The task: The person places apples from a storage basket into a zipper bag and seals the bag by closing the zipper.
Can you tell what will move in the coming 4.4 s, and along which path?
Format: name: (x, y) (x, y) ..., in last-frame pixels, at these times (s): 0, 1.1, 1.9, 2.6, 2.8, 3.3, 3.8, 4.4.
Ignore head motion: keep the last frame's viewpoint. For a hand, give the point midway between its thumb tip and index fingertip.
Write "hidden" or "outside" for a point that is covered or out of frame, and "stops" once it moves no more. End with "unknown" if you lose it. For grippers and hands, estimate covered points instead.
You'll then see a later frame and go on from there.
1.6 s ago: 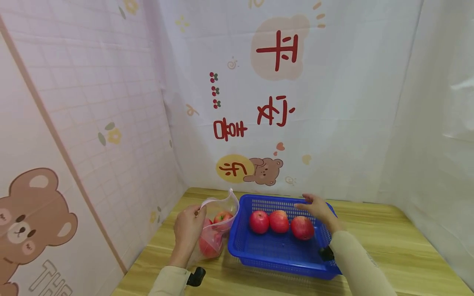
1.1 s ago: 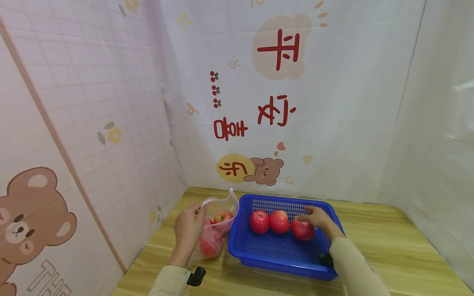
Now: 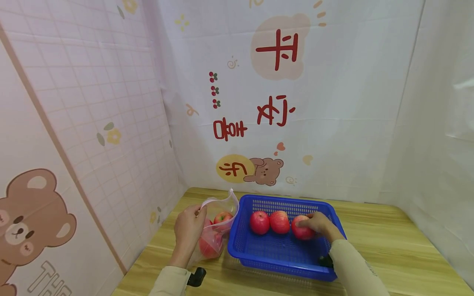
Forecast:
red apple: (303, 228) (300, 209) (284, 204) (256, 199) (250, 199) (237, 199) (232, 201) (227, 207)
right hand: (304, 223) (302, 204) (287, 199) (260, 194) (253, 193) (241, 192) (233, 195) (226, 201)

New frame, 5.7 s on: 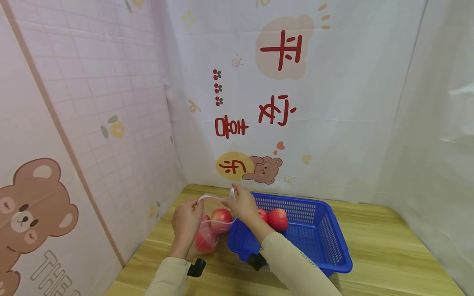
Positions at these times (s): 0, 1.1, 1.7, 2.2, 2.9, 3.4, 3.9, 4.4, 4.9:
right hand: (226, 192) (268, 184) (284, 185) (291, 192) (285, 201) (282, 208) (280, 214) (280, 217) (279, 219)

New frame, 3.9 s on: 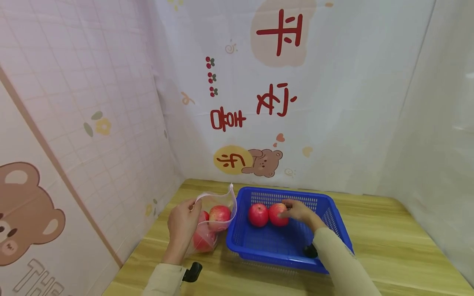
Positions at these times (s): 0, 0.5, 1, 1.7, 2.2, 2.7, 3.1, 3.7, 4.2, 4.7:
red apple: (278, 215) (278, 215) (278, 217) (285, 201) (282, 194) (280, 189) (277, 187) (261, 188) (245, 193) (234, 198)
right hand: (281, 210) (280, 213) (280, 215) (285, 199) (285, 189) (284, 185) (281, 183) (265, 185) (248, 190) (235, 193)

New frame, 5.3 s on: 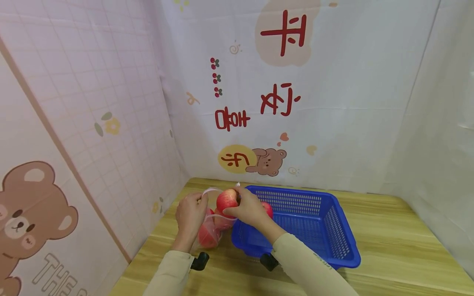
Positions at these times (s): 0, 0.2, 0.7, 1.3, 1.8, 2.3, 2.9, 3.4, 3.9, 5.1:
red apple: (228, 202) (225, 198) (214, 202) (210, 210) stops
right hand: (228, 199) (224, 197) (219, 189) (249, 178) (265, 179) (274, 185) (272, 187) (267, 197) (266, 203) (263, 213)

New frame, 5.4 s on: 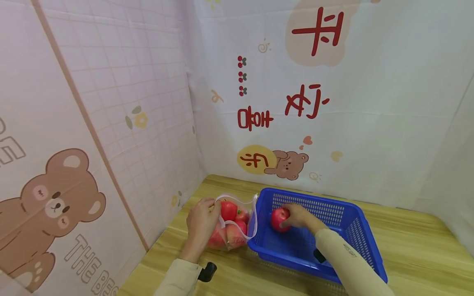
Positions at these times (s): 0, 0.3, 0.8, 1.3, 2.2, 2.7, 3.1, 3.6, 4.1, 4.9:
red apple: (281, 220) (282, 222) (283, 223) (286, 217) (289, 196) (277, 203) (259, 211) (250, 213) (246, 211) (237, 224)
right hand: (282, 219) (283, 221) (284, 222) (287, 214) (294, 193) (281, 200) (263, 208) (252, 210) (249, 207) (264, 202)

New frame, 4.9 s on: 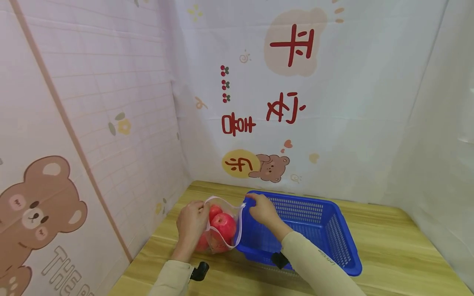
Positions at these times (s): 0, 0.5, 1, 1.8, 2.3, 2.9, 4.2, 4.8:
red apple: (224, 226) (224, 226) (224, 226) (221, 213) (222, 212) (214, 206) (229, 208) (229, 209)
clear zipper bag with apples: (218, 227) (219, 227) (216, 224) (214, 220) (216, 219) (213, 212) stops
left hand: (208, 206) (208, 208) (199, 207) (186, 201) (192, 211) (183, 199) (178, 183) (177, 188)
right hand: (249, 203) (244, 208) (244, 201) (236, 186) (237, 185) (239, 186) (248, 192) (247, 192)

